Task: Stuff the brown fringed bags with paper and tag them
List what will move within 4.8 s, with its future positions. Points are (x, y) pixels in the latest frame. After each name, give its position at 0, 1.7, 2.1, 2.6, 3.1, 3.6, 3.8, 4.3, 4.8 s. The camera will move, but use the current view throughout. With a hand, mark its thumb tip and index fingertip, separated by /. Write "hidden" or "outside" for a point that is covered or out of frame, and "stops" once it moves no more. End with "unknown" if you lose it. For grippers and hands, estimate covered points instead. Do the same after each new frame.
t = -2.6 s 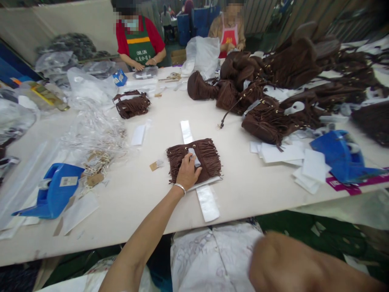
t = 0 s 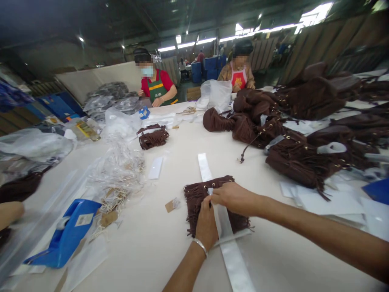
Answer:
translucent white paper strip: (222, 221) hidden (218, 210) (220, 217) (220, 214) (217, 212) stops

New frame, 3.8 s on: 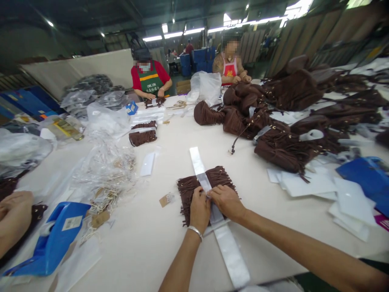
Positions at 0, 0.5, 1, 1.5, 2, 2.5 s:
right hand: (211, 197)/(209, 196) (210, 197)/(208, 195) (210, 199)/(210, 198) (208, 203)/(210, 203) stops

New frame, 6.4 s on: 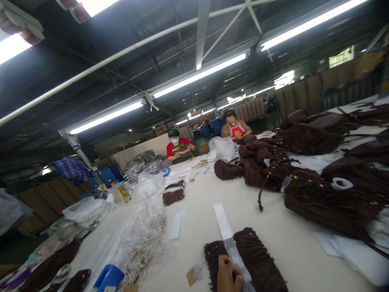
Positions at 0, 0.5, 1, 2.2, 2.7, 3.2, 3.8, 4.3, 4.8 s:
brown fringed bag: (242, 264) (243, 265) (242, 278) (232, 277) (231, 276) (231, 273) (235, 271) (240, 272) (248, 271)
translucent white paper strip: (238, 261) (239, 262) (241, 271) (240, 270) (239, 269) (241, 271) (240, 275) (241, 277) (239, 266)
left hand: (247, 281)/(244, 277) (247, 281)/(245, 279) (238, 284)/(240, 278) (234, 279)/(238, 278) (234, 281)/(237, 279) (236, 279)/(238, 280) (237, 278)/(239, 279) (239, 274)/(240, 276) outside

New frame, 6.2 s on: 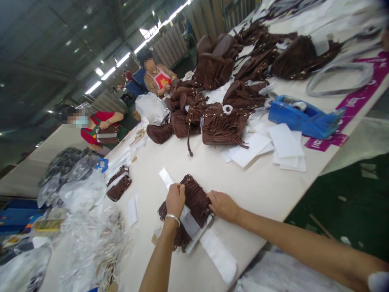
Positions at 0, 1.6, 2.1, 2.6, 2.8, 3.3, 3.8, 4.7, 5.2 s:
brown fringed bag: (185, 213) (196, 201) (189, 215) (184, 215) (185, 215) (181, 224) (182, 223) (180, 226) (182, 218)
right hand: (210, 204)/(208, 200) (220, 203)/(220, 201) (218, 200)/(213, 194) (195, 198)/(201, 189) (198, 196)/(202, 189) (152, 228)/(157, 218) (155, 224)/(161, 213) (197, 268)/(179, 251) (195, 256)/(184, 245)

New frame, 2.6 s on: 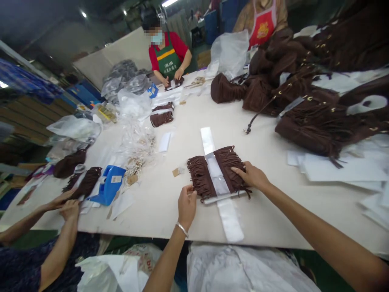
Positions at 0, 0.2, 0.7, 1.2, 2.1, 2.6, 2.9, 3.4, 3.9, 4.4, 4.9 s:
brown fringed bag: (217, 174) (217, 175) (212, 179) (211, 178) (214, 179) (215, 176) (216, 177) (219, 178) (219, 177) (231, 176) (228, 177)
left hand: (193, 191)/(193, 186) (195, 196)/(196, 188) (194, 195)/(196, 188) (194, 197)/(196, 191) (197, 201)/(193, 187) (198, 199)/(197, 190) (199, 199)/(198, 190) (201, 201)/(199, 191) (204, 201)/(199, 192) (231, 191)/(234, 179) (247, 201)/(247, 177)
right hand: (234, 170)/(242, 167) (239, 170)/(244, 167) (183, 164)/(188, 160) (184, 163)/(191, 160) (213, 215)/(204, 194) (213, 207)/(208, 193) (213, 206)/(209, 193) (212, 210)/(211, 193) (212, 209)/(212, 194) (253, 186)/(256, 183) (253, 185)/(250, 184)

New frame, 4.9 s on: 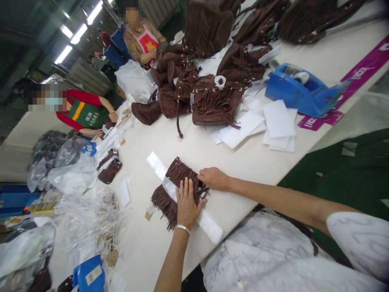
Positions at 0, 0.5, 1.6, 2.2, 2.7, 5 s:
brown fringed bag: (179, 192) (178, 196) (167, 197) (179, 202) (177, 203) hidden
translucent white paper strip: (172, 189) (170, 189) (163, 202) (177, 197) (181, 199) hidden
left hand: (205, 199)/(192, 181) (202, 202)/(187, 185) (168, 206)/(159, 199) (199, 214)/(192, 204) (179, 214)/(166, 205) unknown
right hand: (202, 182)/(201, 181) (189, 180)/(194, 180) (177, 183)/(177, 184) (201, 193)/(192, 195) (179, 187)/(175, 175) unknown

